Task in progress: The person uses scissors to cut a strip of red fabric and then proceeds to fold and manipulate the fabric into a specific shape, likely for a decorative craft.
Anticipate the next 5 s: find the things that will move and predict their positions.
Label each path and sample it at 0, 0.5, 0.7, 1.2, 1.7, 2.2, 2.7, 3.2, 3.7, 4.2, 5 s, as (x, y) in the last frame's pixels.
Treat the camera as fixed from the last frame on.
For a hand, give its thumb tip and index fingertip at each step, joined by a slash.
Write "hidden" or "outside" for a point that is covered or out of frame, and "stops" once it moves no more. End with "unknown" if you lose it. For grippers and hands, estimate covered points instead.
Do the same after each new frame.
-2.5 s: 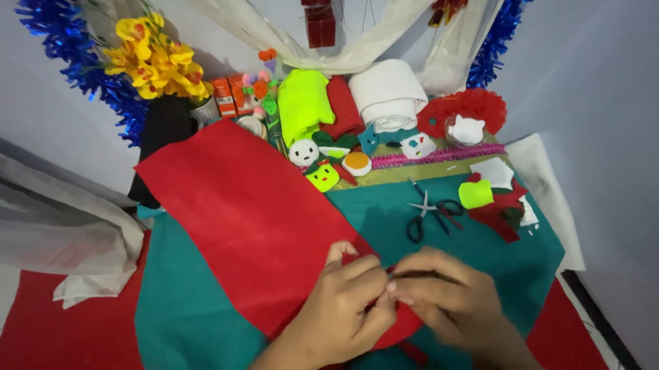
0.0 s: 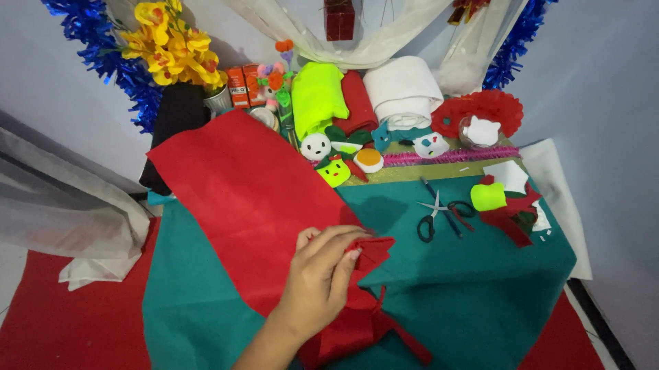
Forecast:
small folded red felt piece: (371, 254) (359, 249) (358, 245) (346, 243) (342, 249) stops
sewing needle with dark thread: hidden hidden hidden (434, 283) (380, 281) (385, 260) (392, 258) (389, 263) (408, 255) (393, 288) (401, 268)
left hand: (356, 249)/(369, 238) (345, 237)/(357, 228) (348, 233)/(355, 236) (366, 244)/(360, 221) (374, 256)/(395, 257) (264, 197)/(284, 178) (227, 196)/(236, 177) (210, 197)/(216, 177) (253, 194)/(278, 186) (380, 319)/(394, 283) (397, 266)/(397, 272)

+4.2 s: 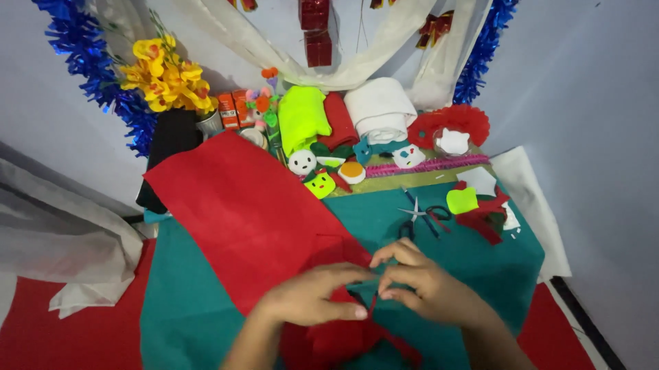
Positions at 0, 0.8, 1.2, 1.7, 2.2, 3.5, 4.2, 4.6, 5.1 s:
sewing needle with dark thread: (377, 288) (383, 269) (387, 256) (390, 260) (385, 258) (379, 274) (386, 275) (386, 272) (385, 267)
left hand: (365, 315)/(378, 283) (380, 267)/(380, 272) (374, 258)/(379, 261) (381, 260)/(385, 262) (367, 262)/(374, 259) (376, 278)/(371, 278) (387, 288)/(384, 288) (389, 288)/(384, 288) (389, 274)/(382, 277)
right hand: (378, 296)/(382, 300) (387, 270)/(384, 270) (411, 243)/(408, 236) (396, 258)/(394, 254) (398, 252)/(397, 249) (385, 276)/(383, 273) (394, 283)/(396, 270) (396, 282)/(405, 277) (399, 275)/(393, 274)

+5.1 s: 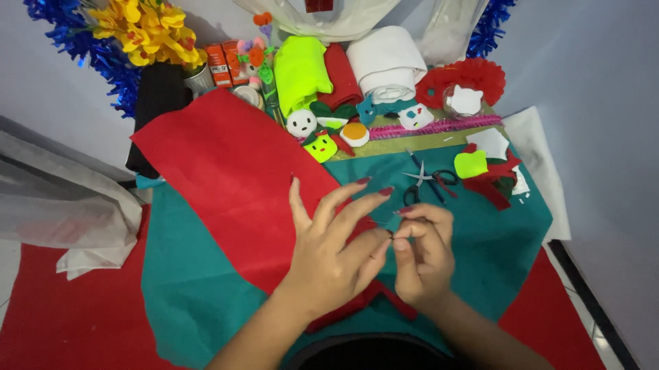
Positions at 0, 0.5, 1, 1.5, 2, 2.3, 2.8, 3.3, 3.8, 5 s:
sewing needle with dark thread: (386, 230) (383, 225) (410, 235) (406, 237) (387, 225) (381, 233) (369, 250) (376, 279) (394, 277) (406, 261)
left hand: (390, 238)/(383, 240) (392, 242)/(392, 238) (395, 242)/(407, 241) (401, 240)/(404, 231) (384, 213)/(393, 216) (371, 206)/(380, 216) (352, 199)/(359, 210) (271, 181)/(284, 183) (275, 178)/(282, 185) (326, 188)/(324, 169)
right hand: (401, 238)/(394, 237) (408, 228)/(396, 237) (408, 240)/(397, 231) (414, 238)/(401, 239) (389, 232)/(378, 238) (389, 233)/(382, 247) (376, 245)/(368, 257) (379, 276)/(379, 290) (399, 276)/(394, 279) (409, 262)/(407, 261)

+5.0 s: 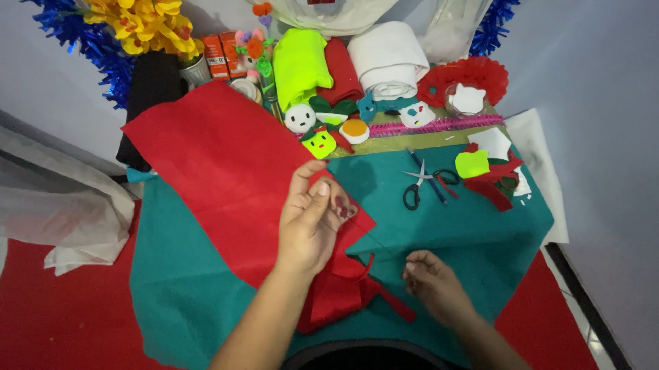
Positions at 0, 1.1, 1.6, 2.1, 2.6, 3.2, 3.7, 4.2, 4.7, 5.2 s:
small folded red felt piece: (332, 212) (332, 212) (328, 216) (331, 222) (363, 228) (366, 234) (370, 233) (380, 233) (329, 214) (338, 242)
sewing needle with dark thread: (406, 263) hidden hidden (376, 224) (379, 230) hidden hidden hidden hidden (456, 229)
left hand: (327, 187)/(325, 167) (318, 219)/(318, 212) (338, 237)/(339, 216) (333, 218)/(341, 209) (355, 229)/(361, 218) (354, 234)/(359, 223) (362, 237)/(368, 229) (376, 242)/(378, 230) (328, 201)/(333, 197) (347, 229)/(352, 226)
right hand: (409, 264)/(407, 263) (506, 232)/(500, 213) (428, 226)/(428, 209) (378, 227)/(377, 224) (379, 235)/(383, 231) (468, 237)/(465, 236) (456, 231)/(457, 235) (408, 236)/(451, 241) (496, 210)/(465, 229) (469, 204)/(419, 206)

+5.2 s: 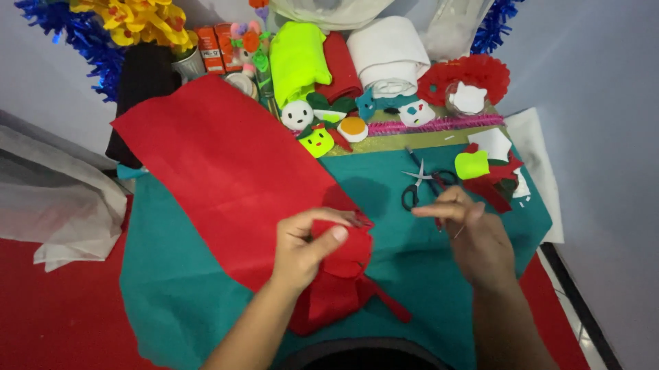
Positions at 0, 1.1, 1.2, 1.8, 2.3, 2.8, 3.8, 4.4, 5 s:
small folded red felt piece: (344, 250) (391, 267) (392, 275) (347, 278) (337, 269) (393, 273) (291, 124) (234, 112) (206, 89)
sewing needle with dark thread: (459, 230) (392, 250) (407, 244) (500, 207) (585, 172) (505, 198) (393, 235) (408, 236) (423, 232)
left hand: (348, 229)/(353, 225) (407, 267)/(411, 260) (408, 276)/(412, 271) (364, 277)/(364, 276) (352, 264)/(354, 263) (400, 263)/(409, 260) (255, 104)/(278, 94) (196, 99)/(217, 86) (163, 78)/(175, 54)
right hand: (474, 205)/(422, 206) (399, 244)/(387, 243) (422, 229)/(410, 230) (598, 189)/(601, 173) (548, 187)/(559, 165) (390, 252)/(385, 252) (396, 239)/(393, 245) (413, 237)/(412, 247) (431, 235)/(426, 245)

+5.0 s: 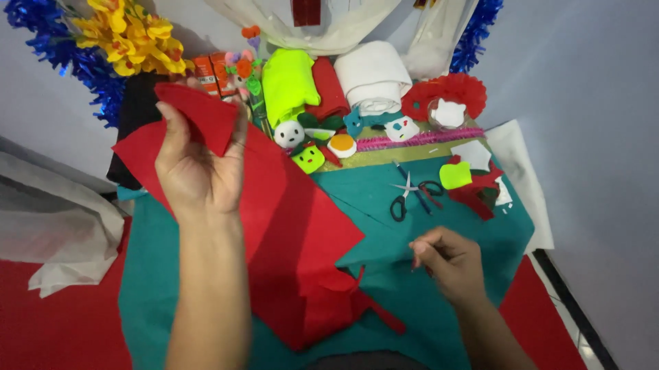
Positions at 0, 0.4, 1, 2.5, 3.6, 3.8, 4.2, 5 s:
small folded red felt piece: (202, 116) (207, 130) (353, 245) (376, 293) (282, 288) (262, 289) (248, 291) (232, 309)
sewing needle with dark thread: (410, 242) (304, 231) (434, 192) hidden (443, 195) (441, 192) (411, 204) (422, 232)
left hand: (162, 108)/(173, 86) (170, 121)/(189, 104) (364, 240)/(367, 232) (384, 289)/(387, 287) (285, 290)/(291, 293) (247, 279)/(257, 278) (226, 278)/(241, 278) (214, 296)/(220, 292)
right hand: (418, 244)/(414, 254) (432, 224)/(426, 237) (445, 185)/(442, 188) (475, 188)/(460, 193) (542, 170)/(531, 150) (456, 200)/(456, 179) (414, 214)/(419, 185) (432, 236)/(430, 233)

